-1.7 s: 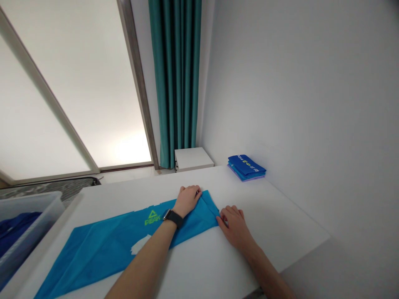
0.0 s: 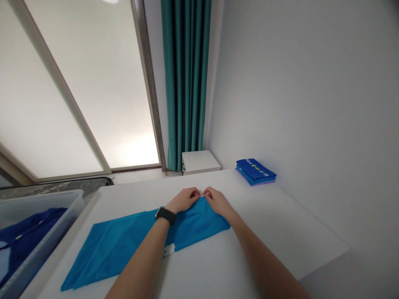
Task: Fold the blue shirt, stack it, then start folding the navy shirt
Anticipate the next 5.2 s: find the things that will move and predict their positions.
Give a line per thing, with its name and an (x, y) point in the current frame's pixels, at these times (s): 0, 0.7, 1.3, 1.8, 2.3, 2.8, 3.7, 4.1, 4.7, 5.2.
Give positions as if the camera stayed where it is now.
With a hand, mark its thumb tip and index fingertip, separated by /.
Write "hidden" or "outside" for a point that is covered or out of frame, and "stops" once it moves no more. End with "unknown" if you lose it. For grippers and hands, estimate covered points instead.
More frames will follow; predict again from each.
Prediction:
light blue shirt with green logo: (145, 236) (146, 235) (150, 233) (151, 232) (151, 232) (148, 233) (148, 235) (148, 234) (146, 235) (165, 231)
left hand: (198, 196)/(200, 198) (198, 195)/(199, 198) (208, 196)/(205, 199) (205, 197)/(205, 198) (202, 196)/(203, 198) (202, 209)/(204, 196) (202, 217)/(202, 201) (202, 217)/(201, 201) (198, 221)/(195, 203) (160, 228)/(162, 209)
right hand: (206, 194)/(203, 195) (207, 193)/(205, 193) (212, 198)/(214, 202) (212, 200)/(213, 202) (205, 208)/(203, 196) stops

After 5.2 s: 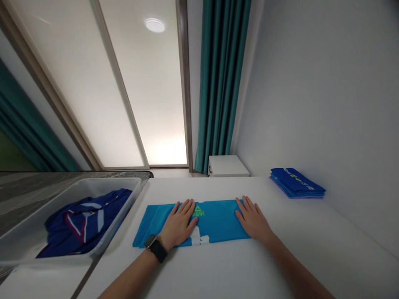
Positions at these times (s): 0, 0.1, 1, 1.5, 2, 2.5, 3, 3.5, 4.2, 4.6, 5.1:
light blue shirt with green logo: (199, 223) (200, 222) (198, 224) (200, 223) (199, 223) (199, 225) (197, 226) (199, 227) (202, 228) (202, 227) (203, 232)
left hand: (197, 219)/(198, 203) (196, 219)/(196, 203) (164, 224)/(167, 208) (183, 233)/(193, 213) (188, 239)/(193, 218) (189, 261)/(208, 236) (209, 261)/(214, 232) (217, 258)/(216, 230) (226, 259)/(221, 229) (219, 254)/(220, 235) (194, 222)/(199, 220)
right hand: (236, 211)/(237, 199) (236, 212)/(236, 199) (239, 209)/(239, 198) (224, 218)/(231, 204) (225, 209)/(225, 195) (208, 208)/(217, 197) (202, 207)/(204, 193) (201, 202)/(204, 189) (194, 203)/(196, 190) stops

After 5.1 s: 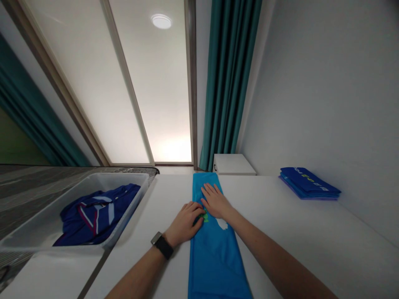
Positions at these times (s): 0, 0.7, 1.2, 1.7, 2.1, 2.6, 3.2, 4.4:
left hand: (202, 219)/(207, 217) (193, 205)/(200, 195) (194, 202)/(198, 192) (190, 204)/(197, 197) (192, 206)/(200, 199) (194, 206)/(200, 198) (195, 213)/(199, 198) (196, 239)/(199, 204)
right hand: (201, 199)/(201, 188) (196, 236)/(192, 218) (196, 246)/(191, 221) (202, 236)/(194, 223) unknown

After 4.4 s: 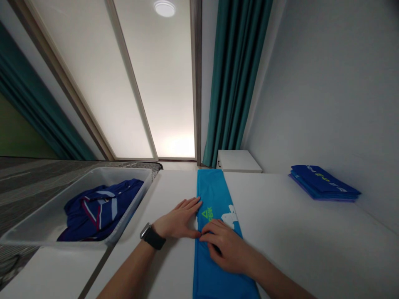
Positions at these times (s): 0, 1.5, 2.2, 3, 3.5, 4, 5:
left hand: (200, 238)/(204, 202) (197, 238)/(204, 201) (203, 221)/(205, 199) (205, 215)/(205, 196) (201, 277)/(209, 245) (199, 272)/(196, 274) (197, 269)/(200, 277)
right hand: (209, 244)/(199, 245) (207, 249)/(199, 243) (203, 265)/(193, 236) (202, 264)/(197, 233) (226, 280)/(217, 246) (229, 278)/(219, 251) (211, 272)/(205, 273)

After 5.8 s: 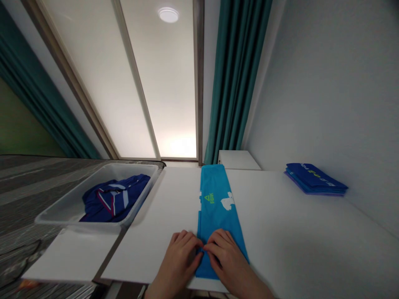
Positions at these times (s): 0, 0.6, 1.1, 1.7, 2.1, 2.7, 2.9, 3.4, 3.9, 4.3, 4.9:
light blue shirt with green logo: (219, 215) (218, 216) (218, 216) (217, 217) (217, 217) (218, 215) (218, 216) (219, 221) (218, 211) (217, 204) (218, 217)
left hand: (199, 252)/(202, 252) (203, 252)/(203, 255) (202, 254)/(202, 256) (198, 286)/(210, 266) (200, 273)/(208, 267) (203, 249)/(204, 253) (207, 270)/(209, 257) (213, 265)/(219, 270) (199, 210)/(204, 216) (205, 217)/(199, 200) (203, 234)/(206, 229)
right hand: (209, 253)/(203, 256) (218, 247)/(211, 255) (220, 247)/(213, 253) (227, 279)/(223, 271) (221, 266)/(221, 267) (222, 269)/(212, 251) (223, 259)/(216, 257) (224, 264)/(223, 266) (217, 215)/(219, 220) (214, 198)/(212, 199) (213, 212)/(211, 210)

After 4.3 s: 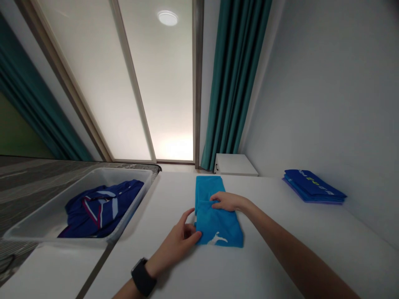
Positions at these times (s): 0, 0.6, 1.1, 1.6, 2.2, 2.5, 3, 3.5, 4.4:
light blue shirt with green logo: (215, 214) (216, 229) (217, 229) (215, 228) (217, 229) (216, 228) (214, 225) stops
left hand: (202, 231)/(196, 210) (200, 251)/(204, 244) (199, 218)/(198, 222) (197, 217)/(198, 222) (197, 213)/(197, 221) (199, 216)/(199, 221) (198, 216)/(198, 222) (197, 217)/(198, 221) (216, 253)/(225, 228)
right hand: (212, 208)/(210, 208) (211, 224)/(208, 221) (206, 218)/(209, 223) (223, 216)/(223, 216) (227, 214)/(226, 219) (223, 213)/(219, 213) (202, 260)/(195, 231) (200, 263)/(193, 231) (226, 214)/(223, 214)

